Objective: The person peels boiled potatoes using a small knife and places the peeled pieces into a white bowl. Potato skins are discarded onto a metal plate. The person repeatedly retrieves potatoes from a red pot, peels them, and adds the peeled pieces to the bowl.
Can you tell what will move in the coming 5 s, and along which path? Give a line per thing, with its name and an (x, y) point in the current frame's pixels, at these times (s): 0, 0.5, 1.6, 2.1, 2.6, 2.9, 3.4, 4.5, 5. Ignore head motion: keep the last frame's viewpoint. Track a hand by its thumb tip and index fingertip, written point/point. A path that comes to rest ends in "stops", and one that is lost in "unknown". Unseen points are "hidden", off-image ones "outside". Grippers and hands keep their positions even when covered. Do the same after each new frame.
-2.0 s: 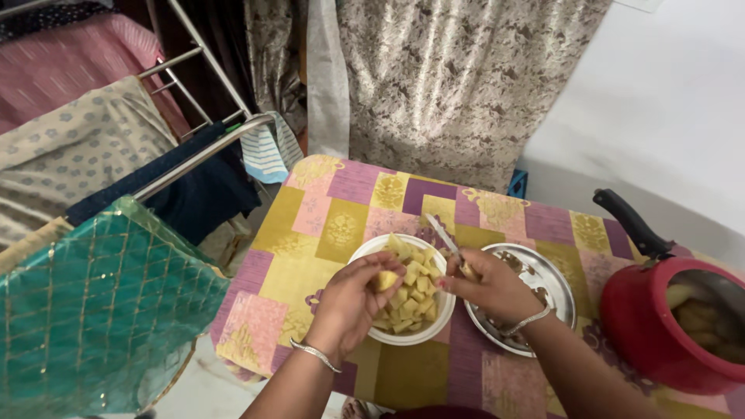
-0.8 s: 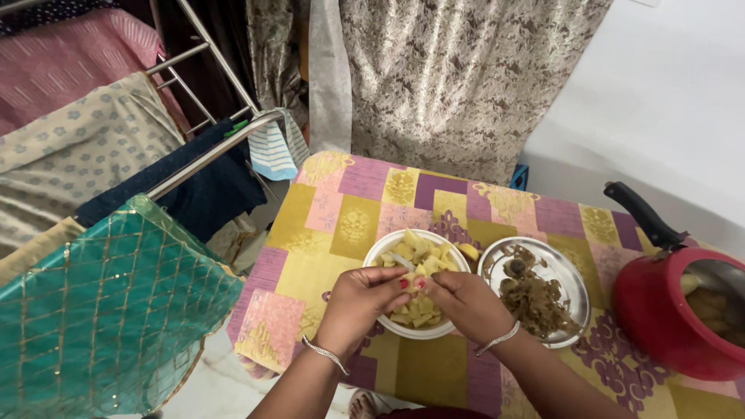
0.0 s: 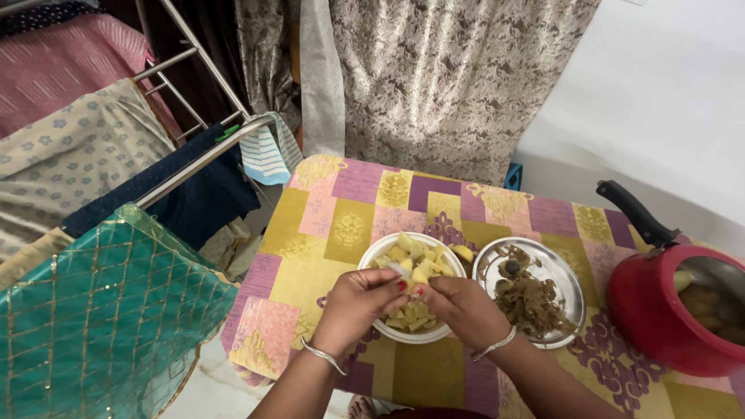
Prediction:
small knife with pale yellow handle: (424, 283) (424, 282) (436, 264) (432, 270) (478, 235) (453, 239) (465, 243) (420, 263) (415, 279)
peeled potato piece: (418, 277) (417, 280) (430, 266) (430, 266) hidden hidden hidden hidden hidden
peeled potato wedge: (462, 253) (462, 253) (462, 253) (462, 253) (462, 253) (457, 248) (449, 240) (421, 274) (417, 273)
left hand: (398, 283)/(405, 279) (401, 286)/(408, 282) (382, 270)/(382, 266) (387, 266)/(389, 256) (402, 265)/(402, 258) (408, 264)/(406, 258) (415, 275)/(412, 260) (406, 283)/(408, 270) (403, 285)/(405, 273)
right hand: (419, 291)/(433, 307) (421, 296)/(439, 309) (447, 254)/(446, 273) (439, 267)/(456, 279) (480, 259)/(487, 251) (462, 256)/(465, 241) (459, 250)/(446, 235) (426, 285)/(421, 278) (423, 288)/(431, 299)

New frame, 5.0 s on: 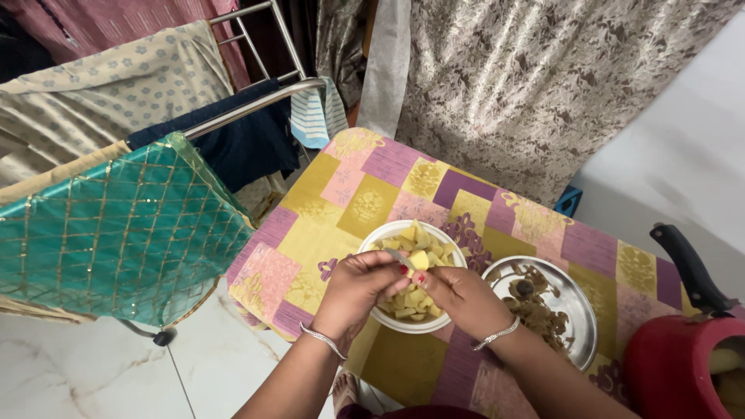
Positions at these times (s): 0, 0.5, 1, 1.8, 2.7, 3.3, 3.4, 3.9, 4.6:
small knife with pale yellow handle: (421, 271) (437, 245) (455, 240) (571, 317) (592, 330) stops
peeled potato wedge: (417, 261) (395, 250) (398, 263) hidden hidden hidden hidden hidden hidden
small boiled potato half: hidden hidden hidden hidden hidden hidden hidden outside (619, 349)
left hand: (399, 268)/(406, 258) (389, 257)/(388, 247) (388, 251)/(388, 238) (507, 274)/(514, 265) (705, 358)/(707, 346) (706, 386)/(708, 365) (712, 388)/(716, 367) (711, 378)/(712, 364) (606, 351)/(608, 325)
right hand: (420, 278)/(427, 292) (448, 249)/(461, 260) (459, 251)/(462, 246) (582, 334)/(582, 331) (699, 385)/(696, 375) (672, 374)/(681, 373) (676, 379)/(684, 379) outside (654, 372)/(644, 357)

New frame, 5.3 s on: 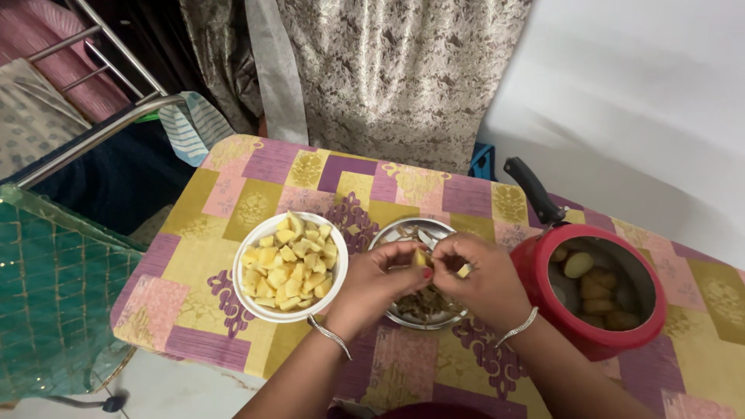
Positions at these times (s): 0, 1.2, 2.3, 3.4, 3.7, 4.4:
small boiled potato half: (419, 258) (411, 254) (403, 260) (395, 251) stops
left hand: (422, 274)/(424, 254) (408, 263)/(410, 239) (406, 277)/(408, 251) (375, 252)/(387, 247) (382, 257)/(384, 242) (391, 258)/(388, 232)
right hand: (439, 269)/(441, 257) (423, 271)/(426, 253) (433, 270)/(423, 253) (432, 277)/(429, 254) (460, 259)/(448, 238) (458, 261)/(452, 246)

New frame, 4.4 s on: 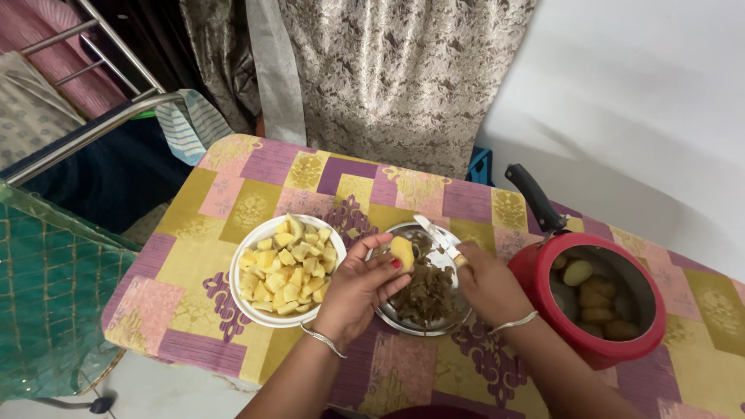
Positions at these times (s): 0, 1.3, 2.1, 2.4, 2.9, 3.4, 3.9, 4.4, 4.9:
small knife with pale yellow handle: (454, 254) (435, 309) (267, 273) (274, 269) (305, 247) (262, 249) (267, 255) (257, 267) (264, 244)
small boiled potato half: (402, 253) (419, 293) (247, 249) (248, 237) (263, 249) (277, 261) (277, 258) (278, 260) (230, 255)
left hand: (394, 264)/(391, 237) (408, 297)/(420, 275) (231, 260)/(242, 244) (237, 248)/(248, 230) (251, 256)/(264, 241) (261, 264)/(277, 254) (258, 262)/(272, 251) (262, 268)/(273, 253) (254, 253)/(237, 234)
right hand: (461, 267)/(455, 252) (429, 304)/(451, 325) (326, 273)/(300, 263) (333, 274)/(312, 263) (338, 256)/(334, 257) (285, 271)/(293, 275) (288, 277)/(307, 287) (281, 274)/(309, 291) (299, 246)/(320, 251)

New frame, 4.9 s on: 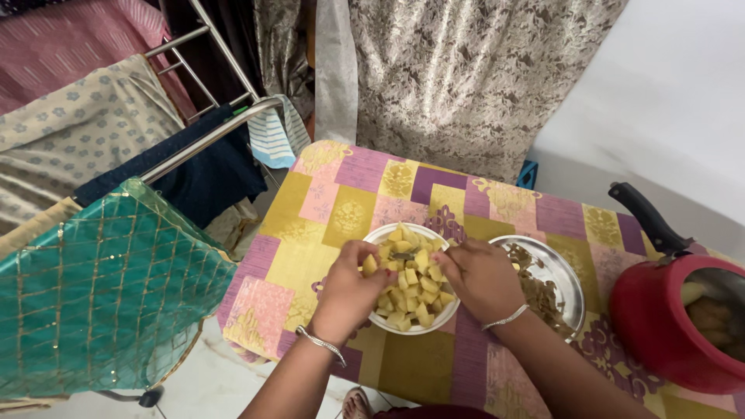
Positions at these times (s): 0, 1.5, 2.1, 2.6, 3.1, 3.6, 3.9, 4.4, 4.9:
small knife with pale yellow handle: (426, 257) (418, 271) (443, 257) (567, 279) (565, 290) (568, 303) stops
small boiled potato half: (370, 265) (418, 265) hidden hidden hidden hidden hidden hidden hidden
left hand: (396, 265)/(375, 245) (401, 273)/(408, 273) (397, 268)/(398, 255) (470, 267)/(470, 258) (561, 276)/(560, 267) (676, 284)/(677, 275) (690, 291)/(694, 276) (693, 300)/(705, 282) (687, 302)/(693, 283)
right hand: (437, 260)/(449, 264) (420, 283)/(435, 297) (444, 266)/(454, 264) (573, 288)/(576, 275) (580, 308)/(577, 292) (722, 314)/(707, 302) (689, 325)/(672, 298) (681, 307)/(671, 295) (676, 324)/(665, 314)

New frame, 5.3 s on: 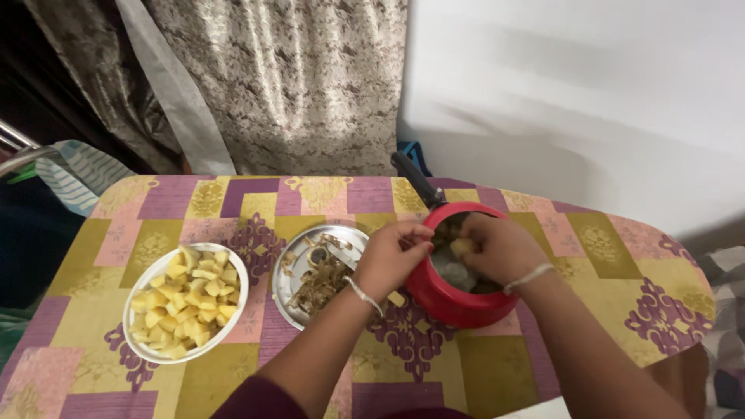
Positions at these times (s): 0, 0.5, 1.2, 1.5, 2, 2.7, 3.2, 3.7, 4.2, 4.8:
oval boiled potato half: (463, 248) (342, 247) (302, 262) (296, 265) (288, 269) (287, 263) (284, 260) (298, 268) (288, 262) (288, 272)
left hand: (431, 246)/(432, 234) (359, 267)/(346, 224) (316, 281)/(311, 238) (305, 288)/(297, 243) (302, 290)/(302, 247) (286, 268)/(289, 247) (286, 264)/(285, 252) (295, 270)/(299, 251) (281, 263)/(294, 245) (292, 278)/(301, 251)
right hand: (459, 253)/(464, 236) (365, 255)/(361, 234) (328, 264)/(330, 254) (347, 247)/(347, 238) (304, 265)/(303, 253) (335, 255)/(335, 248) (300, 271)/(302, 256) (322, 265)/(325, 258) (317, 268)/(313, 254) (312, 273)/(313, 265)

